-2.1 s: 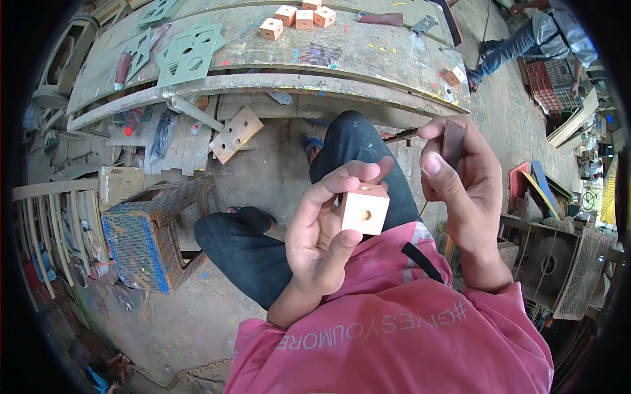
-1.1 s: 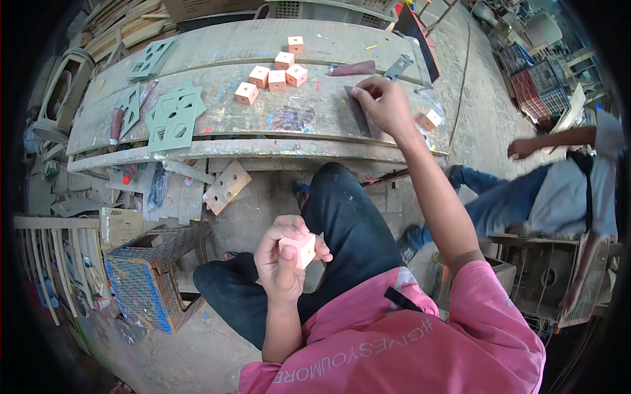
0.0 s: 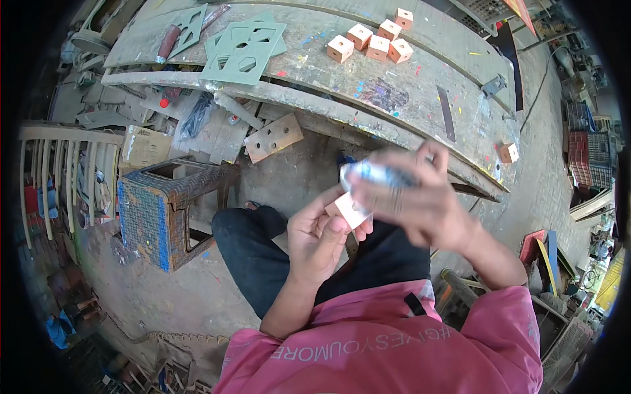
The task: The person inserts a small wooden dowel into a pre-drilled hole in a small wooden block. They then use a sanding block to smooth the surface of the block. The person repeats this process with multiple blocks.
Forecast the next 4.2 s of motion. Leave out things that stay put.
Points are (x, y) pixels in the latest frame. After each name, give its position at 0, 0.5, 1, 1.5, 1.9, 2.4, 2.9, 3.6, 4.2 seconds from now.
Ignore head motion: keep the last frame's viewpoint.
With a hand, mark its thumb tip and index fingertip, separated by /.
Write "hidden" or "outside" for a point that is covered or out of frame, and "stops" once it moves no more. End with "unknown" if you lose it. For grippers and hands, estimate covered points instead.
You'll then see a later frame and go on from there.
small wooden cube with drilled holes: (349, 210) (354, 220) (358, 232) (356, 235) (351, 225) (354, 236) (359, 231) (369, 313) (395, 384)
thin dark flat blade: (446, 113) (446, 113) (446, 113) (446, 113) (446, 113) (446, 113) (449, 127) (448, 127) outside
brown sandpaper with blue printed back: (378, 177) (479, 135) (414, 226) (401, 210) (377, 254) (396, 160) (434, 73) stops
left hand: (336, 226)/(349, 185) (342, 242)/(353, 186) (346, 251)/(355, 205) (334, 258)/(333, 219) (337, 249)/(327, 219) (342, 259)/(326, 226) (357, 263)/(343, 208) (381, 329)/(338, 287) outside/(391, 350)
right hand: (386, 223)/(363, 217) (480, 157)/(476, 128) (427, 239)/(421, 225) (408, 242)/(404, 217) (400, 250)/(372, 235) (431, 181)/(398, 170) (454, 99)/(464, 87) (452, 131)/(454, 128) (450, 370)/(457, 363)

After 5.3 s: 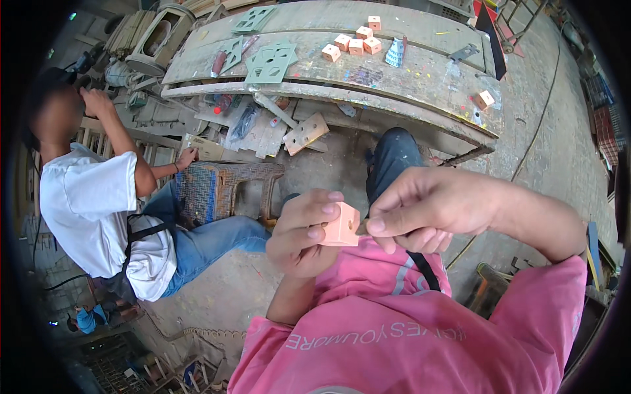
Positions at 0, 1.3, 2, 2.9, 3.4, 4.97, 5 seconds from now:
small wooden cube with drilled holes: (340, 225) (358, 231) (353, 218) (352, 205) (330, 200) (334, 210) (336, 213)
thin dark flat blade: (364, 228) (385, 214) (414, 161) (416, 45) hidden (410, 55) (410, 55)
brown sandpaper with blue printed back: (395, 52) (395, 52) (395, 52) (395, 52) (395, 46) (361, 235) (364, 246)
left hand: (363, 233)/(316, 229) (359, 231)/(354, 230) (368, 233)/(345, 196) (367, 226)/(329, 171) (344, 220)/(313, 174) (340, 229)/(327, 183) (340, 230)/(328, 183)
right hand: (374, 226)/(400, 252) (391, 228)/(409, 231) (370, 195)/(383, 135) (410, 49)/(421, 35) (399, 47)/(403, 37) (379, 230)/(358, 236) (379, 224)/(358, 230)

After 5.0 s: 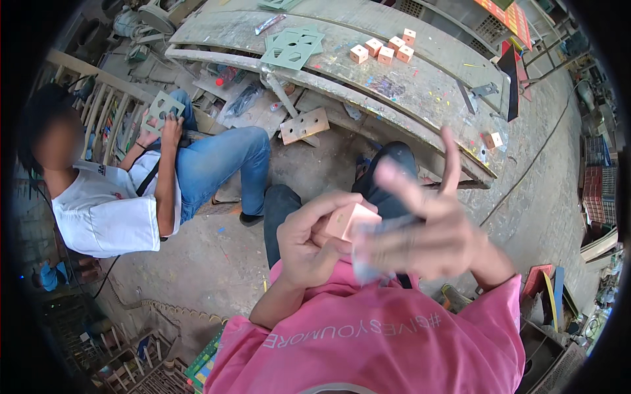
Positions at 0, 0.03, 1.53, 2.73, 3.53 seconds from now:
small wooden cube with drilled holes: (353, 224) (354, 227) (363, 219) (357, 223) (354, 188)
brown sandpaper with blue printed back: (373, 252) (375, 264) (407, 233) (435, 81) (417, 79)
left hand: (357, 245)/(349, 194) (356, 246)/(349, 194) (339, 233)/(360, 184) (332, 235)/(352, 202) (329, 188)/(352, 163)
right hand: (395, 252)/(372, 254) (396, 246)/(374, 249) (415, 217)/(398, 199) (436, 85)/(437, 72) (438, 76)/(442, 68)

